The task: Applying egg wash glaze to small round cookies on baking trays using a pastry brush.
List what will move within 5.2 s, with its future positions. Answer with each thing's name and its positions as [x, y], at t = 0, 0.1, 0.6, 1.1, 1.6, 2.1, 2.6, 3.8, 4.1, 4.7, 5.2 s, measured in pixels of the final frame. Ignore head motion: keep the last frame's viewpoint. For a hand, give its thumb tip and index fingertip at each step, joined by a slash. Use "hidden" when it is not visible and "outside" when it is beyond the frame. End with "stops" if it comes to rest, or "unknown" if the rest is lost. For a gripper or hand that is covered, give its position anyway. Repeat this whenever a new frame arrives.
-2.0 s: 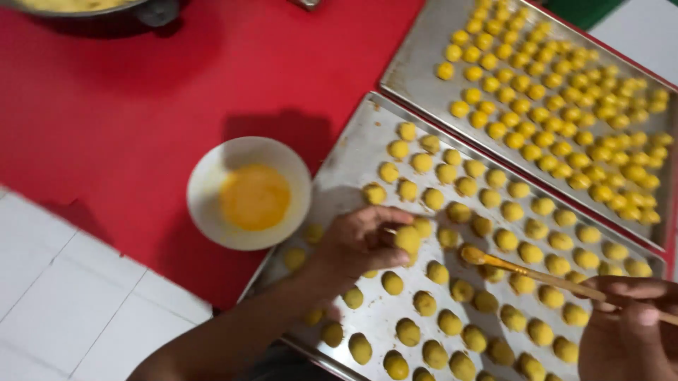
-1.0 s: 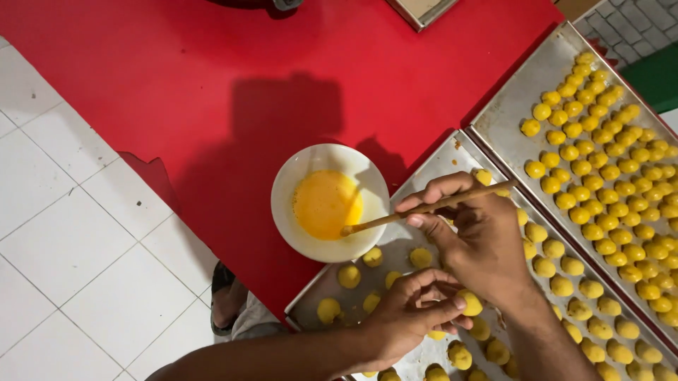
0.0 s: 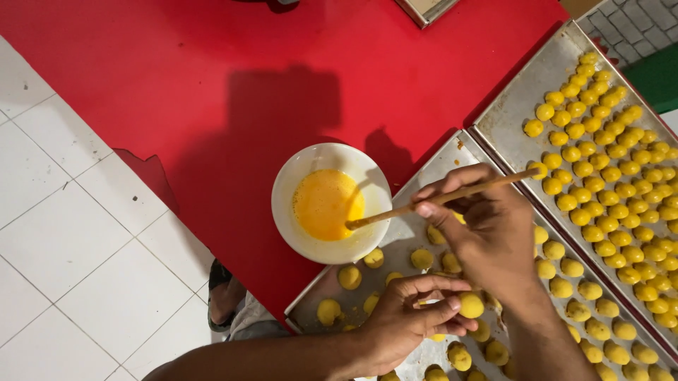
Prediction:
long wooden-handled pastry brush: [443, 199] [456, 195] [489, 195] [547, 240] [615, 318] [624, 326] [643, 351] [652, 351] [650, 360] [654, 366] [661, 353]
small round yellow cookie: [470, 305] [473, 308] [471, 302] [454, 258] [455, 252] [468, 263] [468, 260] [470, 266] [470, 264] stops
left hand: [462, 304]/[471, 287] [465, 307]/[475, 288] [468, 304]/[474, 286] [447, 268]/[450, 249] [448, 262]/[450, 231] [459, 274]/[461, 244] [464, 277]/[464, 240] [463, 284]/[462, 248] [464, 280]/[463, 245] [461, 273]/[467, 239] [457, 272]/[463, 243]
right hand: [417, 209]/[439, 195] [429, 201]/[454, 188] [479, 183]/[508, 195] [586, 236]/[585, 243] [636, 326]/[668, 330] [640, 331]/[676, 338] [662, 361]/outside [672, 358]/outside [671, 365]/outside [675, 371]/outside [674, 357]/outside

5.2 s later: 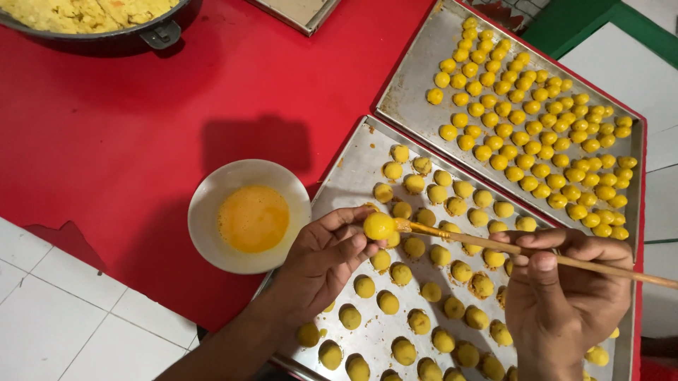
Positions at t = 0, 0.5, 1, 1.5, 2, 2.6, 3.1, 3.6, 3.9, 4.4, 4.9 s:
long wooden-handled pastry brush: [535, 254] [531, 265] [364, 228] [314, 219] [319, 212] [353, 197] [427, 175] [493, 232] [510, 238] [514, 259] [532, 260]
small round yellow cookie: [378, 226] [371, 224] hidden hidden hidden [383, 246] [369, 232] [365, 223] [369, 231] stops
left hand: [361, 240]/[370, 213] [362, 242]/[366, 214] [393, 274]/[391, 244] [379, 271]/[381, 248] [379, 262]/[377, 238] [380, 256]/[380, 239] [365, 245]/[367, 224] [355, 239]/[359, 211] [358, 247]/[364, 214] [361, 247]/[369, 215] [359, 241]/[370, 213]
right hand: [543, 254]/[578, 253] [541, 265]/[575, 263] [341, 236]/[354, 228] [292, 236]/[297, 233] [298, 223]/[307, 215] [336, 204]/[352, 192] [450, 168]/[454, 176] [505, 230]/[524, 228] [516, 237]/[542, 235] [513, 259]/[548, 257] [525, 259]/[560, 257]

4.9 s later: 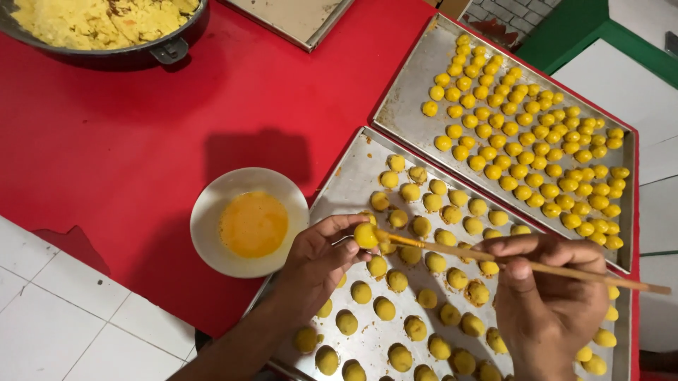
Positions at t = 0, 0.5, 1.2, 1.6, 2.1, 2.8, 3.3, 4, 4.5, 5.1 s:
long wooden-handled pastry brush: [519, 262] [526, 266] [532, 272] [525, 278] [529, 266] [527, 277] [537, 271] [365, 231] [305, 224] [355, 191]
small round yellow cookie: [367, 235] [370, 237] [375, 235] [374, 235] [374, 240] [374, 236] [376, 243] hidden hidden [384, 241]
left hand: [355, 245]/[366, 219] [356, 248]/[366, 226] [359, 244]/[365, 228] [363, 244]/[367, 224] [359, 249]/[361, 228] [361, 245]/[364, 222] [361, 247]/[374, 230] [374, 250]/[380, 235] [377, 263]/[375, 246] [375, 245]/[377, 238]
right hand: [513, 262]/[545, 260] [523, 264]/[555, 262] [524, 268]/[558, 268] [521, 276]/[553, 275] [525, 264]/[557, 264] [523, 275]/[555, 272] [539, 269]/[572, 268] [348, 238]/[360, 231] [289, 238]/[294, 233] [343, 183]/[371, 185]

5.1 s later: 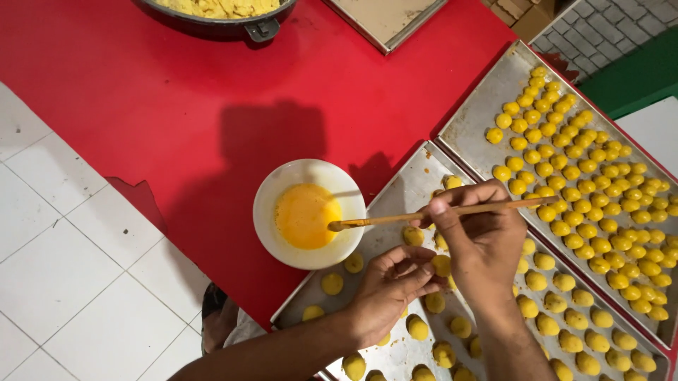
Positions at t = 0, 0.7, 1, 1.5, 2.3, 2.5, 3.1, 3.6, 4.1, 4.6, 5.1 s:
long wooden-handled pastry brush: [443, 213] [543, 266] [573, 279] [587, 298] [600, 314] [600, 313] [606, 315] [613, 316] [612, 321] [604, 318] [622, 325]
small round yellow cookie: [442, 265] [423, 242] [432, 251] [430, 251] [433, 250] [435, 250] [436, 252] [438, 252] [437, 251] [435, 253] [440, 264]
left hand: [432, 266]/[434, 259] [413, 250]/[414, 235] [419, 258]/[422, 241] [423, 259]/[422, 243] [425, 256]/[422, 242] [424, 257]/[424, 242] [427, 260]/[424, 245] [424, 257]/[430, 238] [424, 257]/[429, 235] [432, 268]/[429, 242] [439, 281]/[434, 250]
right hand: [432, 203]/[462, 211] [559, 268]/[582, 269] [581, 279]/[608, 283] [578, 296]/[617, 299] [593, 311]/[633, 315] [598, 308]/[637, 315] [594, 309]/[636, 315] [612, 312]/[654, 319] [612, 319]/[649, 325] [603, 316]/[642, 322] [616, 316]/[655, 327]

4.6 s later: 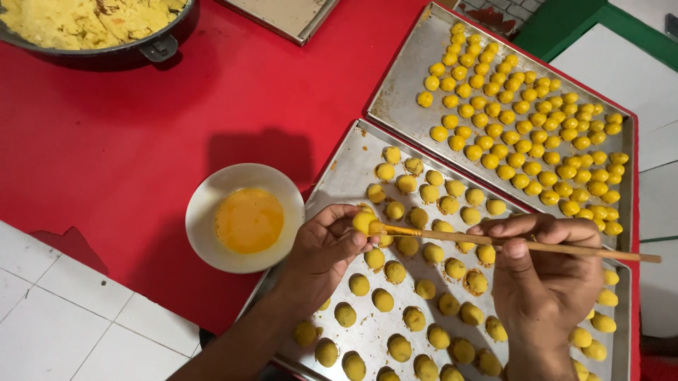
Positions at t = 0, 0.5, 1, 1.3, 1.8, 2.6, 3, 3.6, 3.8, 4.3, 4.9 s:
long wooden-handled pastry brush: [513, 243] [528, 245] [512, 239] [386, 224] [296, 214] [310, 187] [324, 180] [343, 181] [338, 186] [414, 187] [493, 228]
small round yellow cookie: [364, 223] [370, 233] [374, 241] [385, 273] [387, 283] [381, 281] [377, 279] [380, 280] [379, 280] [367, 255] [355, 235]
left hand: [361, 238]/[360, 215] [369, 249]/[365, 221] [377, 259]/[369, 232] [388, 287]/[383, 267] [388, 295]/[376, 274] [382, 298]/[373, 276] [380, 296]/[367, 275] [381, 296]/[375, 269] [381, 295]/[376, 270] [363, 266]/[359, 247] [350, 243]/[347, 227]
right hand: [511, 241]/[544, 238] [522, 239]/[554, 239] [523, 238]/[555, 230] [360, 229]/[381, 223] [286, 228]/[287, 219] [296, 197]/[307, 183] [311, 187]/[328, 172] [331, 174]/[352, 175] [323, 184]/[342, 178] [436, 168]/[438, 176] [506, 219]/[524, 223]

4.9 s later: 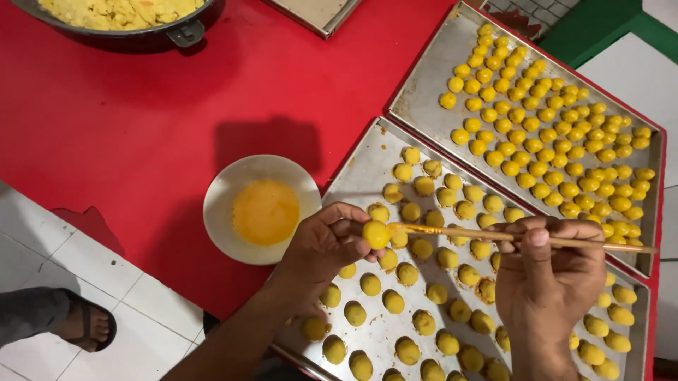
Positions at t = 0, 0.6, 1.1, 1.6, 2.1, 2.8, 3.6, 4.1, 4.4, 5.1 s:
long wooden-handled pastry brush: [519, 238] [525, 249] [527, 251] [536, 250] [534, 242] [537, 244] [539, 246] [531, 249] [536, 246] [531, 250]
left hand: [370, 244]/[366, 227] [376, 247]/[368, 222] [373, 244]/[372, 220] [367, 236]/[365, 217] [362, 237]/[366, 221] [364, 233]/[364, 218] [363, 227]/[367, 216] [368, 229]/[371, 221] [368, 227]/[373, 219] [363, 219]/[365, 222]
right hand: [535, 230]/[553, 236] [534, 238]/[555, 242] [527, 242]/[559, 245] [539, 238]/[568, 243] [545, 231]/[571, 241] [544, 232]/[572, 241] [548, 236]/[578, 245] [538, 237]/[571, 244] [541, 236]/[571, 244] [537, 239]/[565, 247]

